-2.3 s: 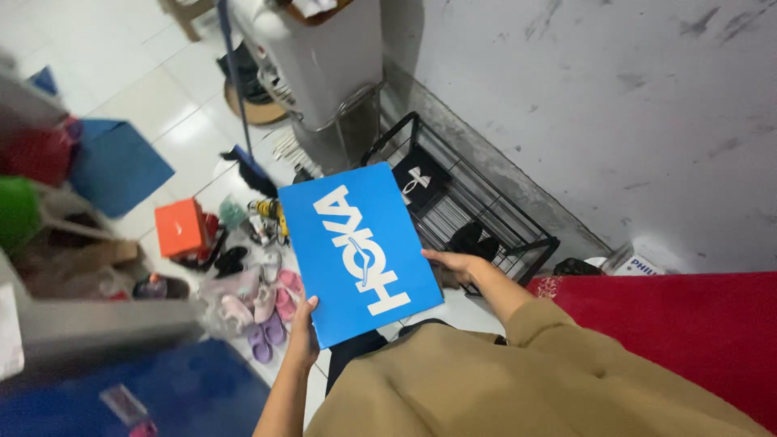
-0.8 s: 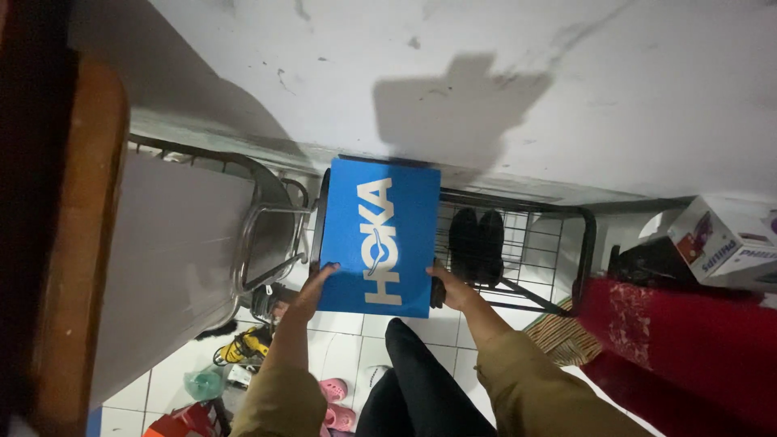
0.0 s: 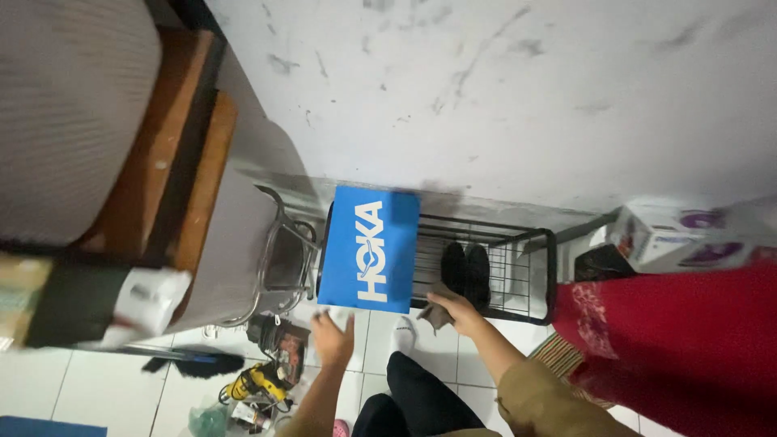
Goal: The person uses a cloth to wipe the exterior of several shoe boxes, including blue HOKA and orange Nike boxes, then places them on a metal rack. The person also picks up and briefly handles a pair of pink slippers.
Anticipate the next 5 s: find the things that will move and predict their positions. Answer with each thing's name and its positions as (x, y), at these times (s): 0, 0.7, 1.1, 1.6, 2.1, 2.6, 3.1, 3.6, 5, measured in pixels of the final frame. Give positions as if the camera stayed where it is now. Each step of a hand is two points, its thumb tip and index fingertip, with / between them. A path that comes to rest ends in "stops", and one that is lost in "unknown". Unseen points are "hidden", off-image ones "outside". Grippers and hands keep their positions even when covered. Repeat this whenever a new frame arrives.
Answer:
small brown cloth: (435, 314) outside outside outside outside outside outside outside outside
left hand: (351, 316)/(325, 309) outside outside outside outside outside outside outside outside
right hand: (433, 296)/(431, 294) outside outside outside outside outside outside outside outside

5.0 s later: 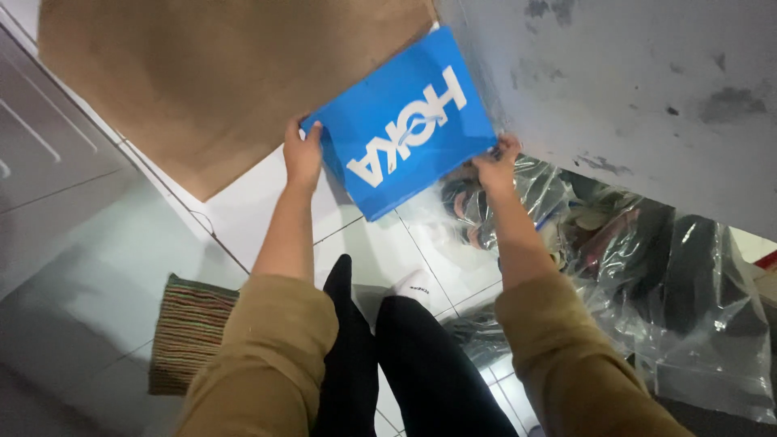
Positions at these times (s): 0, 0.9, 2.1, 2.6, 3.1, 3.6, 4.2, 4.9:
blue HOKA shoe box: (401, 124) (442, 281) (372, 344) (372, 313) (404, 289) (414, 224) (333, 240) (320, 230)
small brown cloth: (488, 158) outside outside outside outside hidden hidden outside
left hand: (317, 123)/(308, 114) (294, 410)/(273, 339) (240, 399)/(252, 361) (224, 400)/(245, 365) (302, 338)/(307, 331) outside/(374, 338) (256, 407)/(125, 381) outside
right hand: (471, 159)/(503, 133) outside/(690, 393) outside/(510, 407) outside/(530, 406) outside/(555, 419) outside/(513, 418) outside outside

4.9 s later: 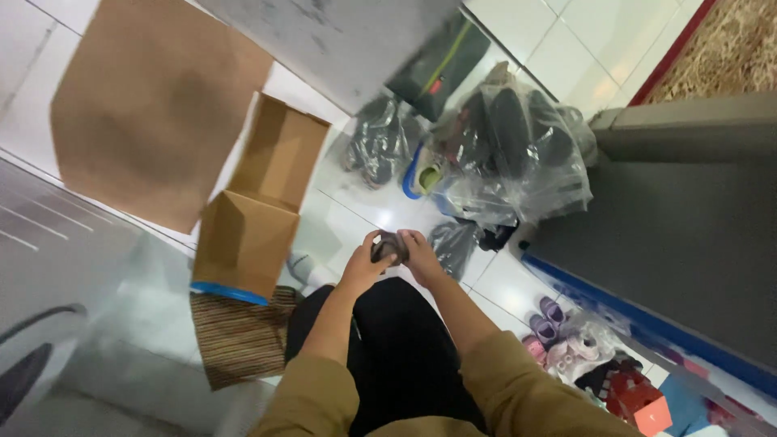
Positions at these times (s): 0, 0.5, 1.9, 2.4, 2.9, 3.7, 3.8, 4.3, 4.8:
blue HOKA shoe box: (259, 204) (259, 204) (259, 204) (259, 204) (259, 204) (259, 204) (259, 204) (229, 216) (218, 170)
small brown cloth: (387, 248) (442, 228) hidden hidden hidden (201, 190) (186, 226) (266, 321) (195, 238)
grey sneaker with blue sole: (422, 171) (422, 171) (376, 262) (236, 261) (206, 182) (252, 154) (248, 155) (248, 155) hidden
grey sneaker with blue sole: (452, 202) (452, 202) (458, 280) (332, 223) (285, 155) (297, 160) (297, 160) (297, 160) hidden
left hand: (394, 259)/(383, 237) (444, 231)/(440, 225) (395, 341)/(398, 336) (221, 349)/(228, 336) (162, 233)/(169, 224) (206, 198)/(197, 188) (190, 225)/(170, 220) (258, 327)/(260, 326) (201, 243)/(183, 221)
right hand: (406, 233)/(397, 234) (458, 262)/(458, 258) (484, 320)/(480, 291) (332, 256)/(333, 237) (260, 186)/(262, 174) (289, 209)/(289, 205) (269, 221)/(263, 212) (260, 249)/(254, 253) (346, 220)/(346, 210)

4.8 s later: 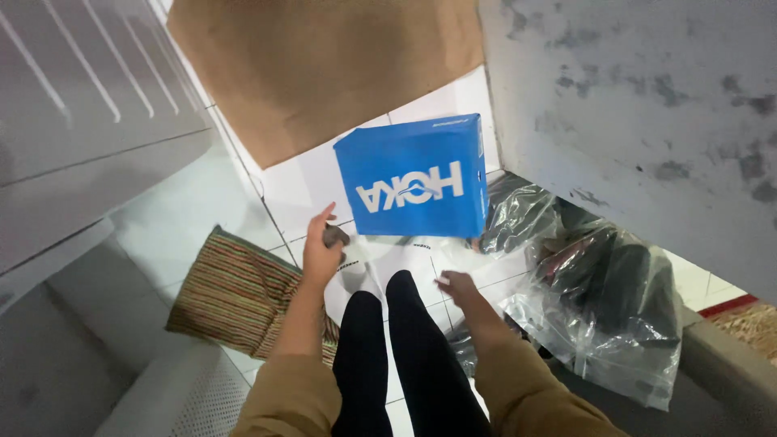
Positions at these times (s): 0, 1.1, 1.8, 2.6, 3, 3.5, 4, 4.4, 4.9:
blue HOKA shoe box: (413, 180) (407, 187) outside outside outside outside outside outside outside
small brown cloth: (334, 235) (329, 220) hidden hidden hidden hidden outside outside outside
left hand: (335, 245)/(333, 207) (348, 201)/(333, 186) outside/(332, 374) outside outside outside outside outside outside
right hand: (451, 279)/(452, 265) (468, 211)/(459, 216) outside/(650, 426) outside outside outside outside outside outside

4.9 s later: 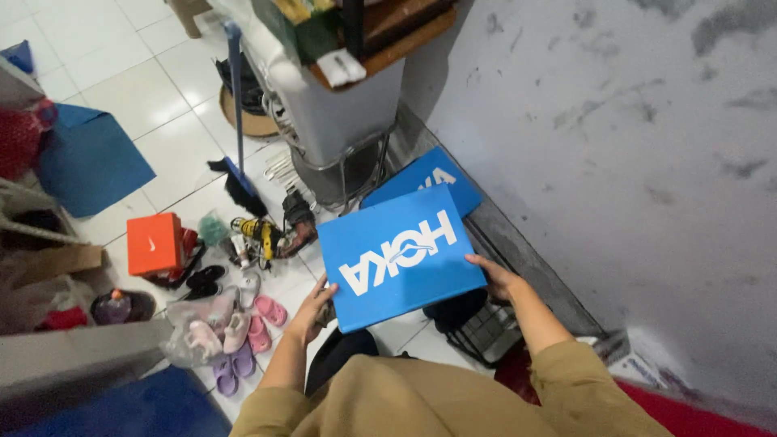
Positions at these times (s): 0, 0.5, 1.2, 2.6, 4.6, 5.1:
blue HOKA shoe box: (401, 257) (422, 199) stops
small brown cloth: (325, 312) (371, 237) (386, 238) (353, 257) (442, 141) (405, 172)
left hand: (334, 287)/(332, 271) (376, 216)/(365, 211) (394, 216)/(372, 222) (343, 258)/(342, 257) (313, 263)/(321, 263) (308, 237)/(313, 236)
right hand: (469, 255)/(459, 260) (479, 174)/(475, 183) (474, 167)/(493, 159) (363, 253)/(361, 248) (442, 157)/(436, 140) (412, 171)/(402, 166)

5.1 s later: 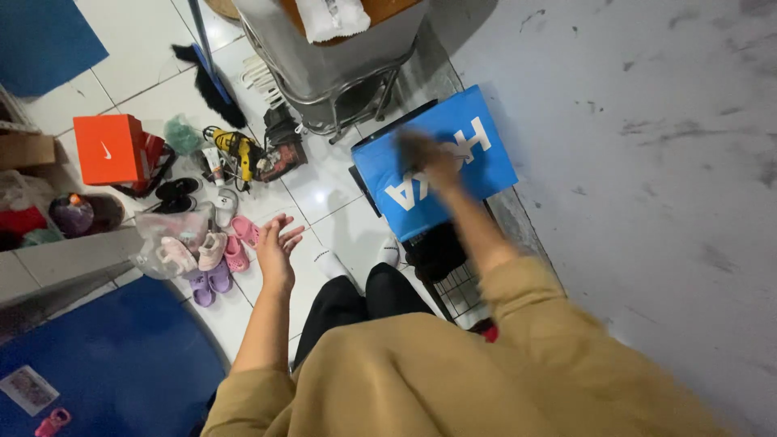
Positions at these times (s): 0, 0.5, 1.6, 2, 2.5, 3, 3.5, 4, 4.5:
small brown cloth: (412, 149) (311, 233) (405, 62) (297, 196) (410, 104) (382, 116) (348, 132) (507, 98) (513, 151)
left hand: (276, 223)/(284, 216) (274, 236)/(283, 231) (249, 253)/(262, 246) (257, 242)/(273, 236) (251, 239)/(269, 233) (279, 198)/(295, 195) (366, 194)/(360, 183) (432, 226)/(429, 176) (441, 217)/(474, 188)
right hand: (420, 149)/(410, 140) (329, 210)/(320, 207) (420, 71)/(408, 59) (319, 185)/(294, 182) (405, 103)/(413, 101) (436, 70)/(429, 68) (357, 128)/(339, 121) (516, 105)/(508, 94) (504, 174)/(499, 163)

